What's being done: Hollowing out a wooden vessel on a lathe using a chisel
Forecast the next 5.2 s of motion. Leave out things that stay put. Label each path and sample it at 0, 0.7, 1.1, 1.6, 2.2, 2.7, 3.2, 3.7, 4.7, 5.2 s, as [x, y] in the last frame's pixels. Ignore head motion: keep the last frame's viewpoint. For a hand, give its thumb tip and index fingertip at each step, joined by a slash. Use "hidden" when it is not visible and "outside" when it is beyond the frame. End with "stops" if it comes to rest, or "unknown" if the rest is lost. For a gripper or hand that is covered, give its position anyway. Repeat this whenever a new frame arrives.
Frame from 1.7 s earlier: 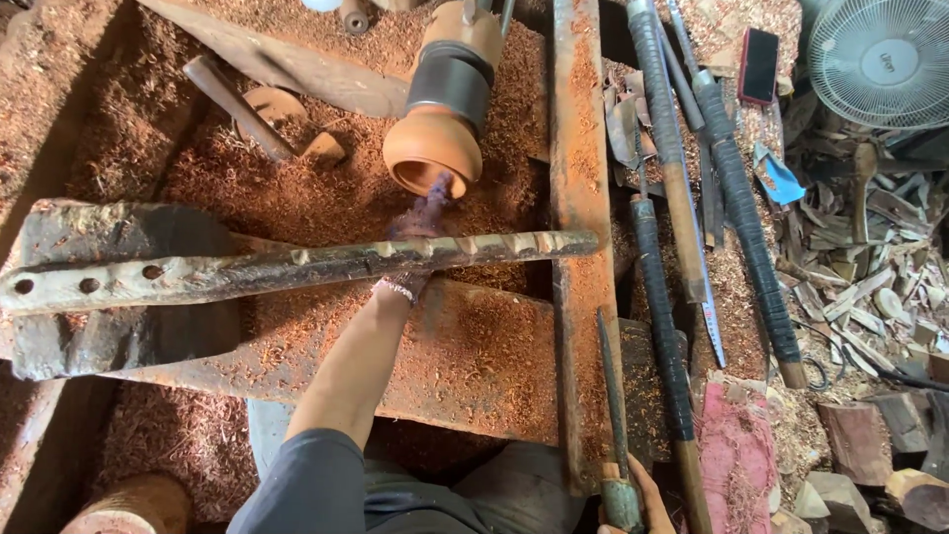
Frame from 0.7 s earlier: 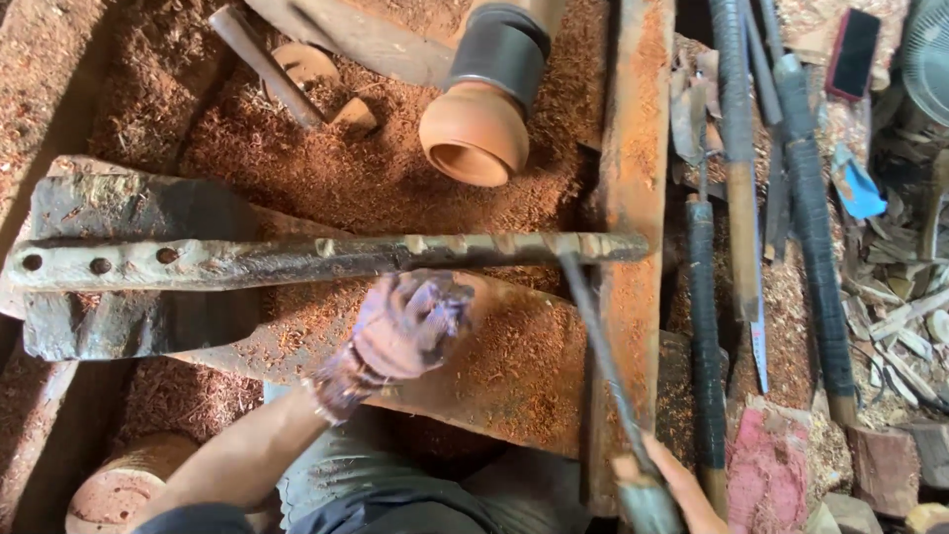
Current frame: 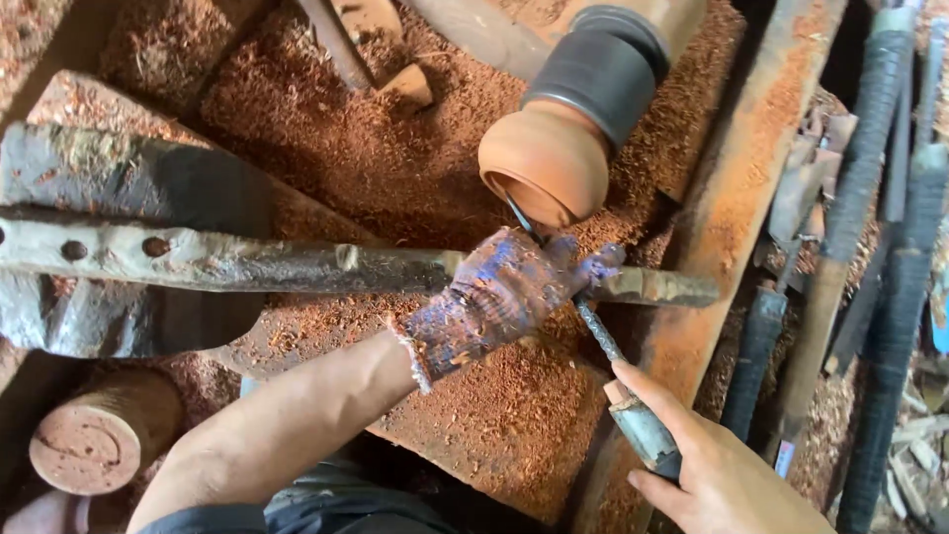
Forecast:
long chisel with pale metal ferrule and black-wrapped wooden handle: [655, 445] [649, 406] [647, 410] [628, 411] [617, 415] [649, 414] [645, 410] [628, 413] [631, 411] [624, 407]
left hand: [545, 261]/[605, 247] [517, 219]/[517, 216] [523, 223]/[528, 241] [539, 236]/[543, 245] [549, 243]/[553, 239] [553, 256]/[560, 265] [551, 253]/[556, 268] [556, 262]/[560, 248] [562, 268]/[572, 275] [559, 263]/[566, 266]
right hand: [633, 486]/[620, 367] [635, 436]/[607, 346] [631, 439]/[605, 353] [604, 438]/[596, 353] [590, 438]/[588, 356] [633, 437]/[604, 355] [626, 437]/[601, 355] [603, 436]/[593, 353] [606, 437]/[591, 348] [602, 434]/[586, 344]

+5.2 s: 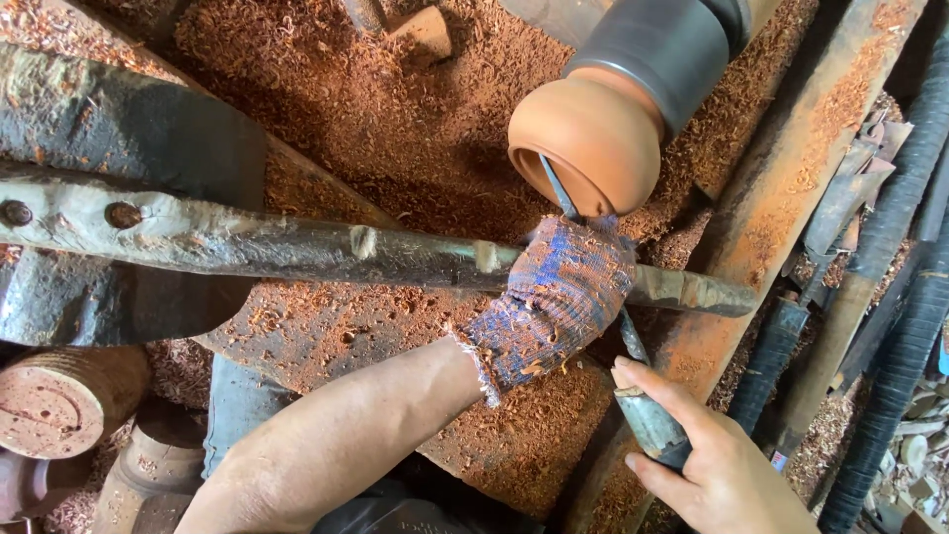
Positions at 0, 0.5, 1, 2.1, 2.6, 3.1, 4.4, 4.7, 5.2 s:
long chisel with pale metal ferrule and black-wrapped wooden handle: [660, 438] [640, 435] [629, 437] [644, 437] [624, 439] [618, 444] outside [624, 512] [610, 512]
left hand: [599, 267]/[606, 271] [598, 269]/[607, 278] [601, 271]/[609, 277] [600, 270]/[607, 276] [603, 277]/[609, 286] [597, 261]/[600, 278] [557, 249]/[593, 256] [575, 260]/[582, 262] [573, 280]/[578, 287]
right hand: [630, 462]/[621, 362] [606, 460]/[607, 367] [593, 461]/[606, 370] [609, 462]/[610, 370] [591, 460]/[605, 373] [583, 464]/[602, 373] outside/[636, 472] outside/[646, 482] outside/[623, 471]

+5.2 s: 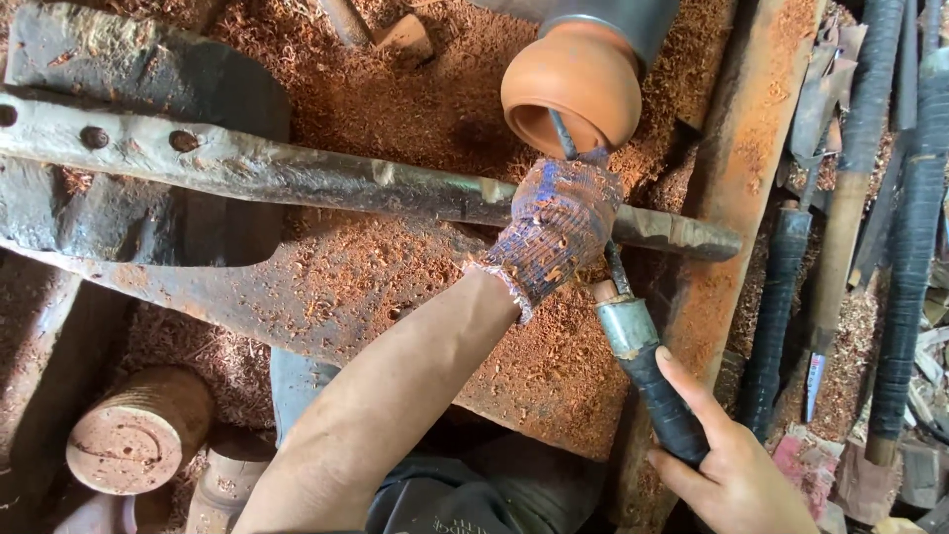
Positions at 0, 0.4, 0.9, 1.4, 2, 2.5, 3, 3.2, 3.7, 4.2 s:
long chisel with pale metal ferrule and black-wrapped wooden handle: [657, 393] [645, 400] [641, 399] [651, 396] [647, 399] [634, 406] [636, 411] [639, 408] [653, 400] [645, 404]
right hand: [652, 458]/[660, 356] [635, 462]/[647, 369] [630, 462]/[642, 370] [645, 459]/[652, 369] [636, 459]/[644, 368] [620, 464]/[634, 377] [622, 464]/[633, 378] [629, 461]/[637, 377] [647, 460]/[649, 372] [634, 459]/[641, 374]

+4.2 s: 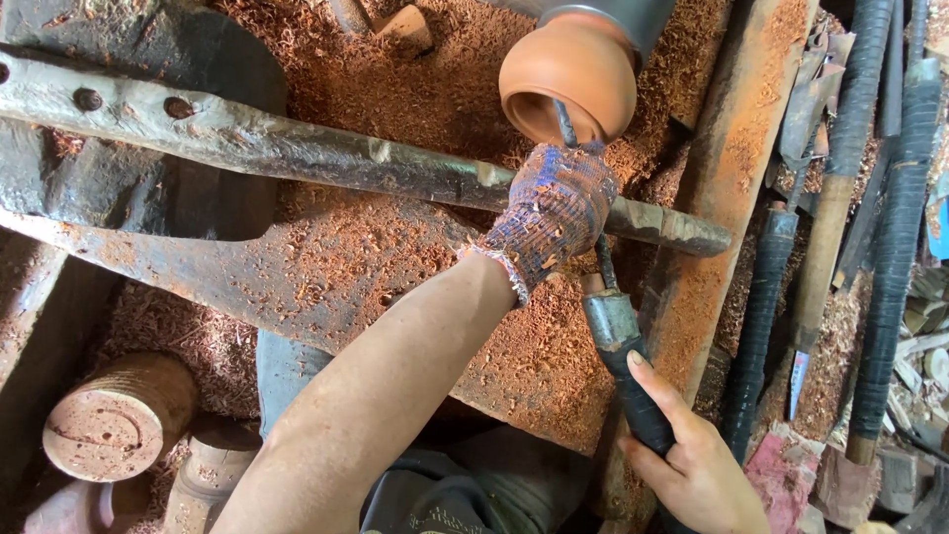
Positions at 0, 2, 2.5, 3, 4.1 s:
long chisel with pale metal ferrule and black-wrapped wooden handle: [635, 389] [653, 464] [866, 411] outside [873, 202]
pointed chisel with thick black-taped handle: [897, 245] [897, 245] [897, 245] [897, 245] [926, 224]
left hand: [582, 201]/[587, 213] [581, 269]/[617, 245] [542, 158]/[552, 140] [561, 157]/[578, 113] [552, 158]/[540, 118]
right hand: [622, 443]/[632, 359] outside/[686, 442] unknown

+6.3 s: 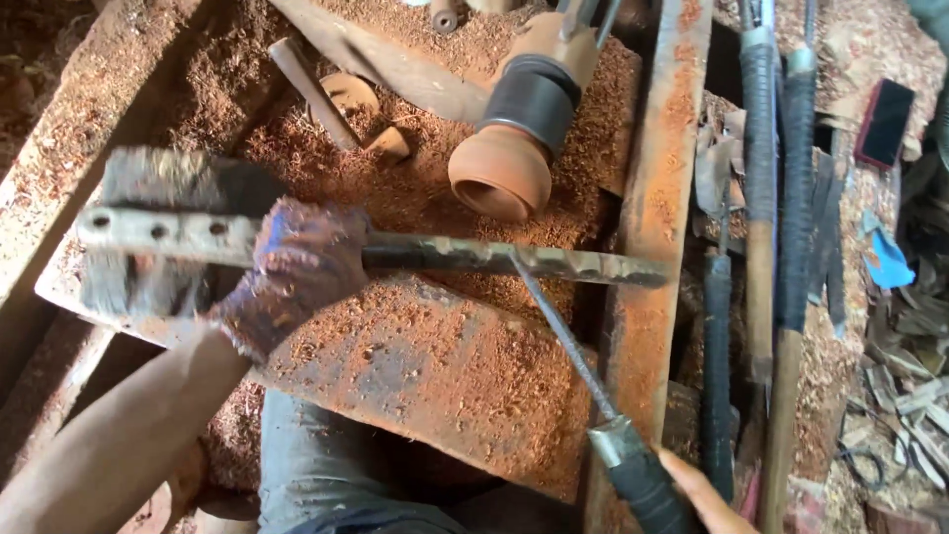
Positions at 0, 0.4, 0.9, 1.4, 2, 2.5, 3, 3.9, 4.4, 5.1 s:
pointed chisel with thick black-taped handle: hidden [662, 416] [616, 356] [602, 348] [590, 351] [599, 349] [594, 351] [584, 359] [584, 359] [581, 338]
notched wooden tool-rest bar with three holes: [371, 249] [374, 299] [353, 296] stops
left hand: [349, 219]/[315, 221] [366, 251]/[416, 236] [495, 229]/[520, 212] [499, 215]/[491, 228] [518, 246]/[519, 229] [518, 251]/[527, 242] [513, 240]/[518, 235] [520, 230]/[523, 228] [525, 252]/[537, 252] [511, 227]/[514, 232]

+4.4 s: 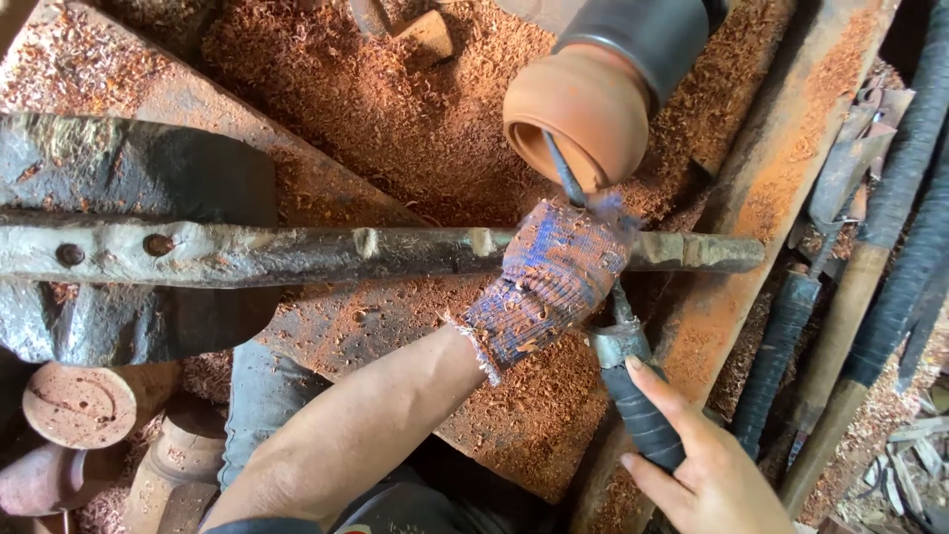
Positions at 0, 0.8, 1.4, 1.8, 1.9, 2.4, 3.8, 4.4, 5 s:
pointed chisel with thick black-taped handle: [641, 408] [648, 387] [632, 392] [623, 393] [624, 394] [627, 391] [620, 395] [666, 512] [625, 445]
notched wooden tool-rest bar with three holes: [353, 252] [353, 252] [353, 252] [353, 252] [353, 252] [353, 252] [353, 252] [350, 256] [330, 209]
left hand: [593, 240]/[608, 244] [586, 206]/[587, 213] [591, 236]/[609, 227] [594, 226]/[602, 216] [577, 212]/[591, 202] [587, 229]/[600, 222] [584, 235]/[605, 233] [341, 229]/[342, 222] [555, 198]/[588, 175]
right hand: [627, 461]/[635, 365] [634, 448]/[634, 346] [612, 443]/[623, 352] [602, 444]/[621, 354] [600, 444]/[621, 355] [609, 444]/[620, 352] [601, 445]/[617, 357] outside/[674, 451] [603, 505]/[618, 374]

